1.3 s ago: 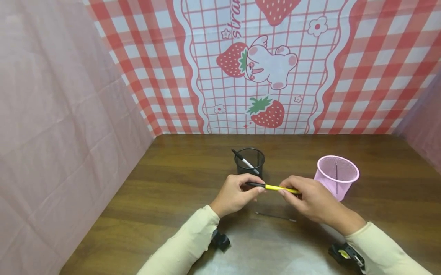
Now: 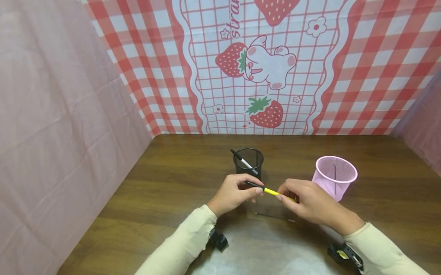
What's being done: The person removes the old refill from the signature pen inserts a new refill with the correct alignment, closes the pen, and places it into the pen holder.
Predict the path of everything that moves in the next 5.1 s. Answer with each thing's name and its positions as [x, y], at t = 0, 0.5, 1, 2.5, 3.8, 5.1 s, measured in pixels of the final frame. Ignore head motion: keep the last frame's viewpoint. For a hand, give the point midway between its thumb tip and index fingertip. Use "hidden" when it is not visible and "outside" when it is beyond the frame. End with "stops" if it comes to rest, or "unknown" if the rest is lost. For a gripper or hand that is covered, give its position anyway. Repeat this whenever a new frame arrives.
yellow and black pen: [271, 192] [271, 192] [272, 190] [269, 191] [267, 191] [259, 180]
left hand: [266, 188] [266, 187] [270, 185] [268, 184] [268, 182] [259, 170]

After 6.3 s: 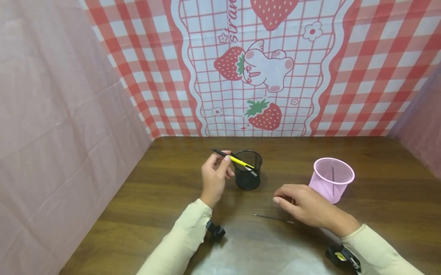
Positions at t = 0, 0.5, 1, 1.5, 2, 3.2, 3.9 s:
yellow and black pen: [235, 160] [233, 156] [233, 155] [235, 160] [239, 161] [244, 166] hidden

